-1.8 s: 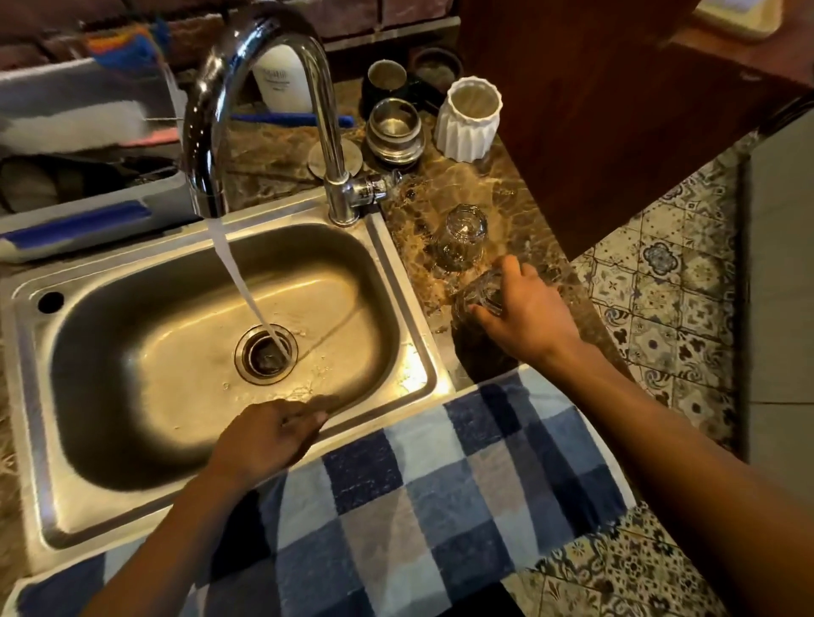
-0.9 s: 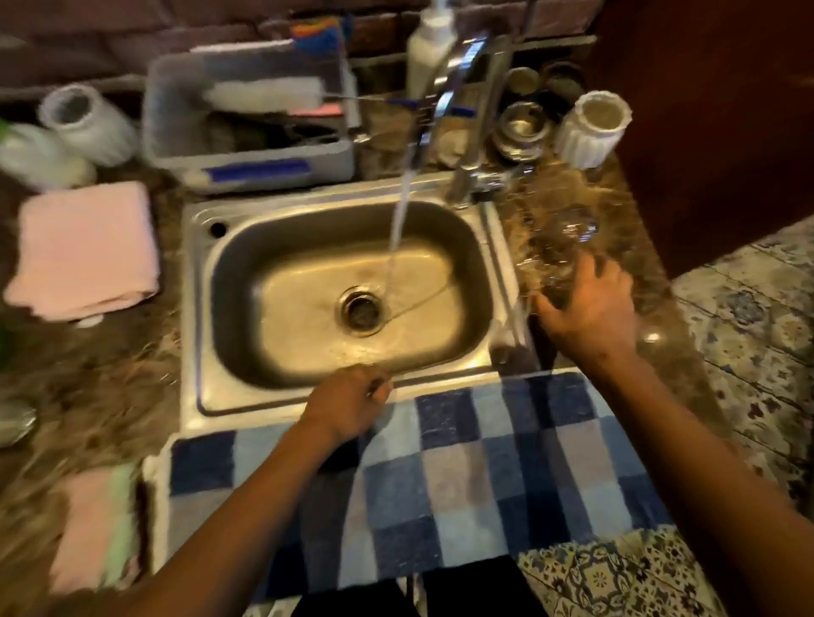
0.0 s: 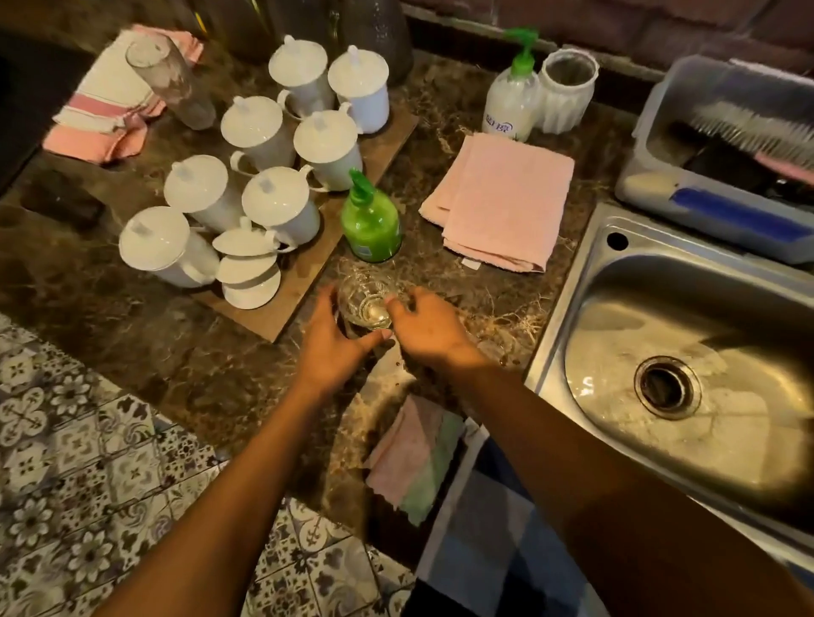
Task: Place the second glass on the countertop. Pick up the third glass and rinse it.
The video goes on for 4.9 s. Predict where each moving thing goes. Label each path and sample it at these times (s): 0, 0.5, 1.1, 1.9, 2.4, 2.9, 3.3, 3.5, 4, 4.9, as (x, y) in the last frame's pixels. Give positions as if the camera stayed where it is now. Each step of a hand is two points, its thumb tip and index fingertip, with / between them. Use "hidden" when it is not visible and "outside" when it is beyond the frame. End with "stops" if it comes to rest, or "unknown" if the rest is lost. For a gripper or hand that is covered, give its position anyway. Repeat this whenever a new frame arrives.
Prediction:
clear drinking glass: (366, 303) (457, 318) (731, 419) (734, 394) (753, 395) (745, 402) (739, 409) (744, 410) (732, 409) (719, 404)
left hand: (389, 335)/(346, 284) (493, 354)/(477, 285) (780, 394)/(813, 412) (759, 381)/(762, 389) (790, 380)/(804, 397) unknown
right hand: (385, 295)/(399, 304) (508, 330)/(499, 339) outside (789, 393)/(769, 388) (766, 405)/(777, 399) unknown

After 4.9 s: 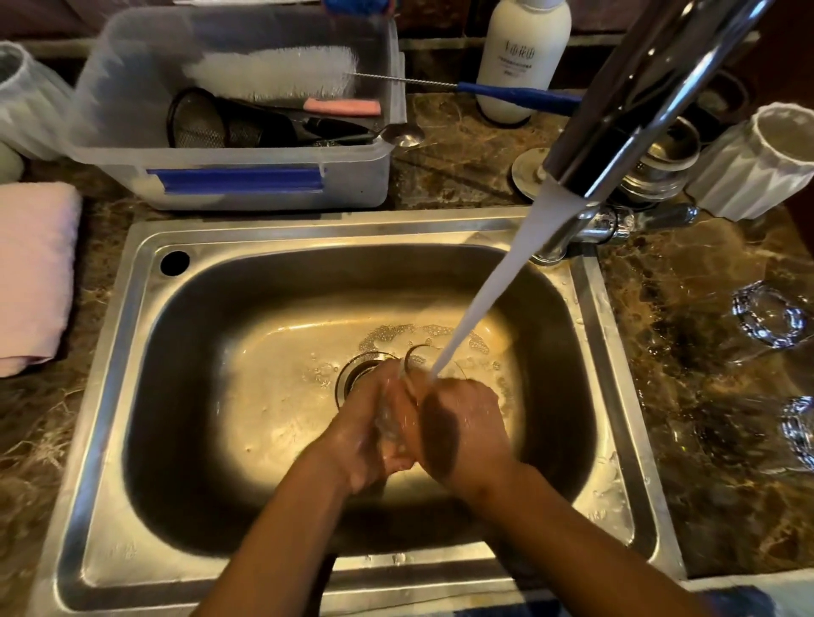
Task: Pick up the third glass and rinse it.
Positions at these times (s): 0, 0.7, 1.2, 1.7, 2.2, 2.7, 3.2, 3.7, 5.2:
left hand: (410, 359)/(434, 382) (416, 359)/(435, 378) (400, 363)/(434, 374) (397, 366)/(426, 377) (414, 361)/(432, 378) (411, 369)/(428, 396) (399, 367)/(429, 374) (403, 355)/(437, 363) (418, 352)/(425, 374)
right hand: (393, 369)/(399, 380) (388, 386)/(393, 382) (398, 379)/(399, 374) (393, 373)/(388, 389) (378, 380)/(385, 385) (385, 429)/(400, 417) (386, 363)/(387, 387) (391, 340)/(396, 367) (432, 341)/(408, 389)

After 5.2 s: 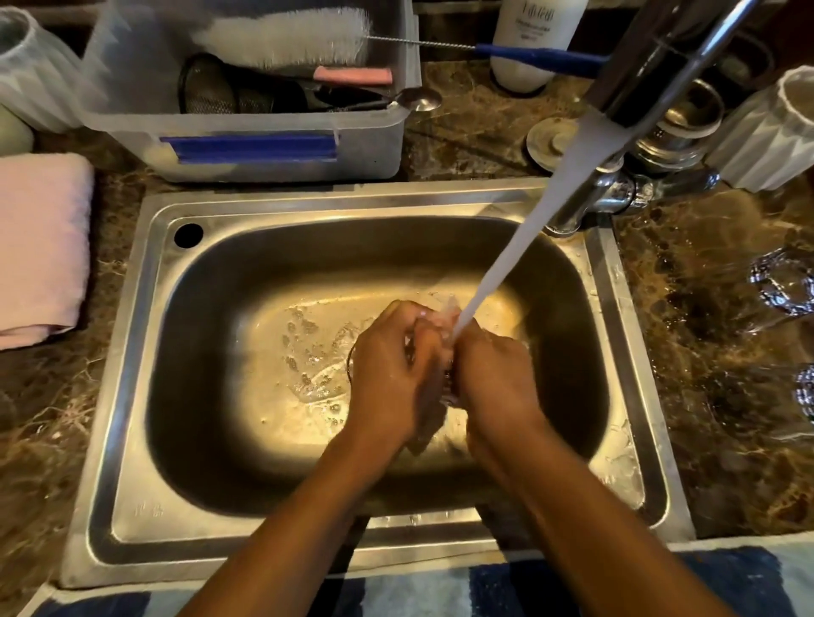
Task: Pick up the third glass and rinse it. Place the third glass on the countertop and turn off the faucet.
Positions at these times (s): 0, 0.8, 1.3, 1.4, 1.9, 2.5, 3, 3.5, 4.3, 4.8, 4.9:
clear drinking glass: (439, 354) (427, 354) (419, 361) (421, 352) (448, 366) (436, 360) (470, 374) (490, 400) (572, 428) outside outside
left hand: (433, 320)/(440, 343) (409, 342)/(435, 352) (423, 368)/(429, 382) (426, 361)/(438, 368) (442, 311)/(469, 327) (407, 334)/(417, 332) (429, 338)/(444, 360) (436, 374)/(459, 386) (452, 532)/(415, 474) (466, 577)/(423, 490) (472, 584)/(422, 488)
right hand: (448, 309)/(425, 355) (386, 352)/(388, 349) (386, 401)/(403, 406) (395, 356)/(421, 381) (458, 331)/(432, 343) (408, 348)/(446, 327) (448, 393)/(486, 335) (468, 425)/(517, 364) (597, 459)/(627, 389) outside outside

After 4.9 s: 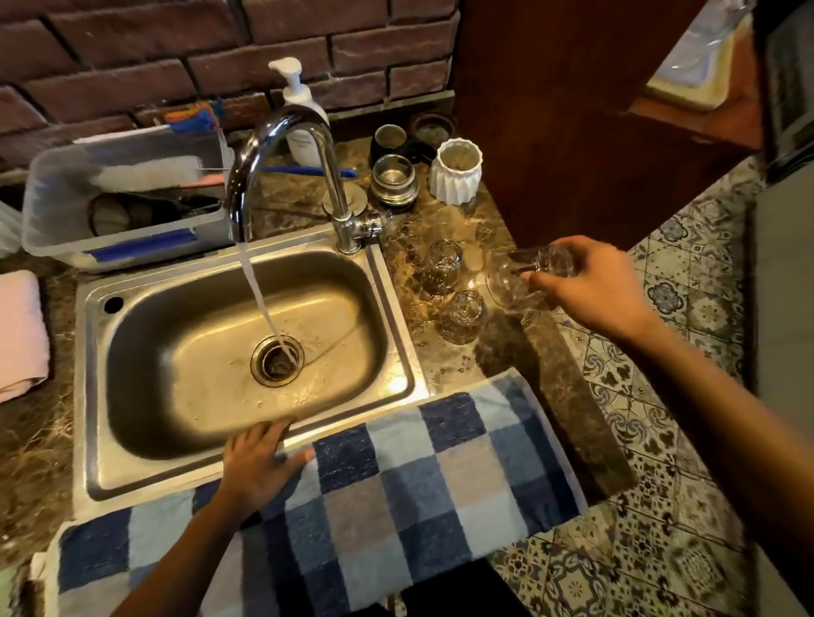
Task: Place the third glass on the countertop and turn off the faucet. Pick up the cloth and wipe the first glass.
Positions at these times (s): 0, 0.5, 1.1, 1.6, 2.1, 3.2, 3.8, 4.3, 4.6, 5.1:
clear drinking glass: (528, 274) (495, 273) stops
small pink and green cloth: (13, 593) (13, 593) (13, 593) (13, 593) (13, 593) (13, 593) (13, 593) (13, 593) (13, 593) (30, 615)
left hand: (312, 448)/(294, 419) (311, 448)/(299, 419) (310, 447)/(297, 419) (312, 446)/(297, 417) (260, 436)/(253, 422) (256, 437)/(253, 417) (255, 441)/(248, 428) (222, 583)/(178, 552) (54, 613)/(55, 611) outside
right hand: (524, 275)/(552, 242) (489, 278)/(509, 263) (481, 285)/(500, 271) (477, 274)/(500, 253) (386, 218)/(398, 231) (384, 221)/(392, 232) (329, 343)/(338, 332) (275, 564)/(278, 498) (189, 592)/(179, 532) (171, 589)/(143, 544)

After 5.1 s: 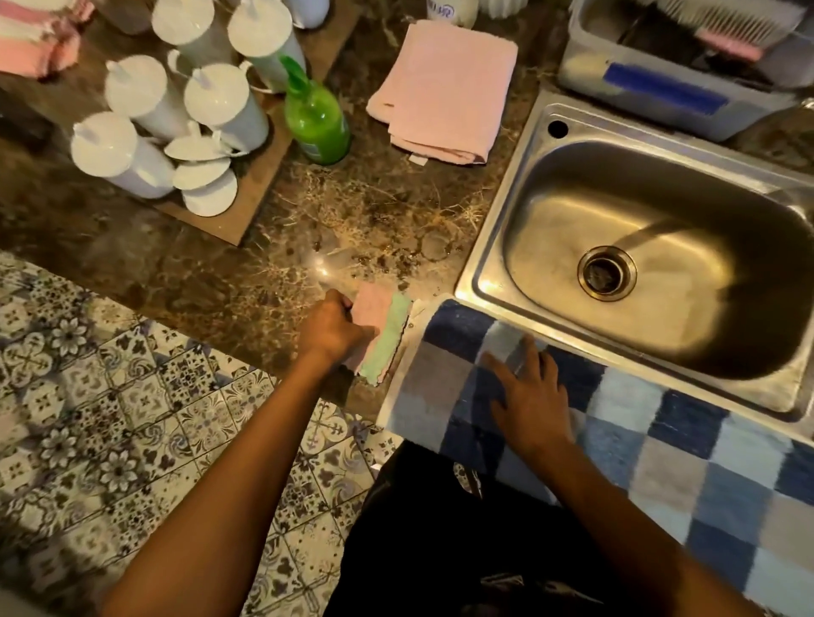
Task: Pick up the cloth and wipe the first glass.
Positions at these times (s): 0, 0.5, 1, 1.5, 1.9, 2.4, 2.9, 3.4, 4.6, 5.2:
clear drinking glass: outside outside outside outside outside outside outside outside outside (695, 314)
small pink and green cloth: (378, 331) (387, 333) (482, 346) (636, 415) (631, 417) (645, 422) (652, 425) (716, 432) (720, 389) (649, 350)
left hand: (378, 331)/(349, 313) (386, 333)/(382, 318) (495, 351)/(498, 330) (660, 419)/(655, 410) (658, 421)/(647, 410) (680, 421)/(651, 416) (678, 419)/(674, 414) (761, 417)/(749, 406) (777, 360)/(791, 338) (695, 349)/(714, 319)
right hand: (492, 400)/(487, 351) (486, 404)/(488, 353) (578, 420)/(591, 380) (734, 504)/(748, 466) outside outside outside outside outside (728, 292)/(713, 288)

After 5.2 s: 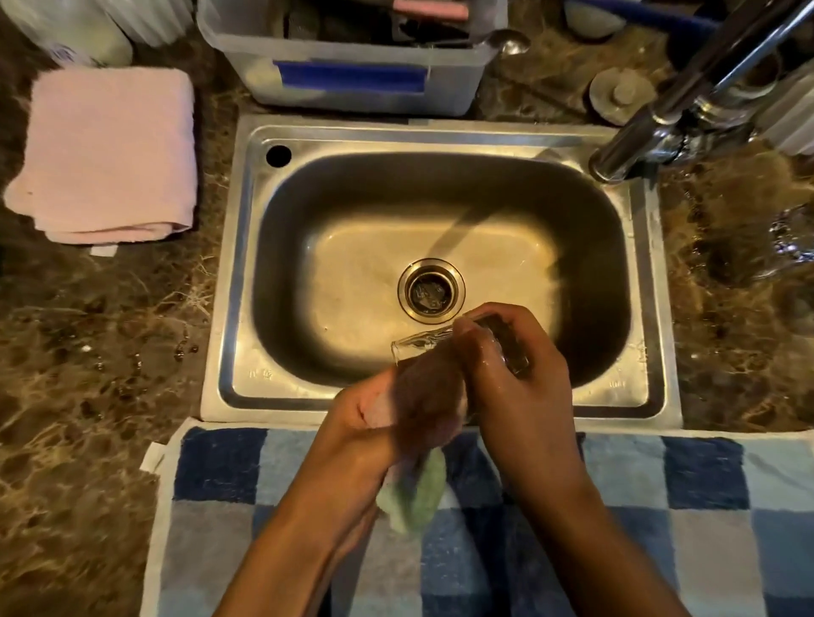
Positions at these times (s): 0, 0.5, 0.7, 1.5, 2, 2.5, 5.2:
clear drinking glass: (455, 363) (472, 362) (492, 381) (504, 349) (518, 360) (523, 353) (569, 353)
small pink and green cloth: (415, 439) (442, 418) (426, 421) (491, 406) (479, 406) (488, 399) (519, 409)
left hand: (454, 429)/(462, 375) (486, 373)/(489, 349) (482, 377)/(489, 363) (564, 394)/(553, 331) (530, 360)/(541, 325) (514, 330)/(538, 330) (524, 340)/(551, 329)
right hand: (468, 328)/(461, 320) (487, 320)/(469, 341) (466, 353)/(465, 318) (547, 295)/(521, 304) (551, 302)/(526, 304) (548, 293)/(523, 291) (580, 316)/(537, 307)

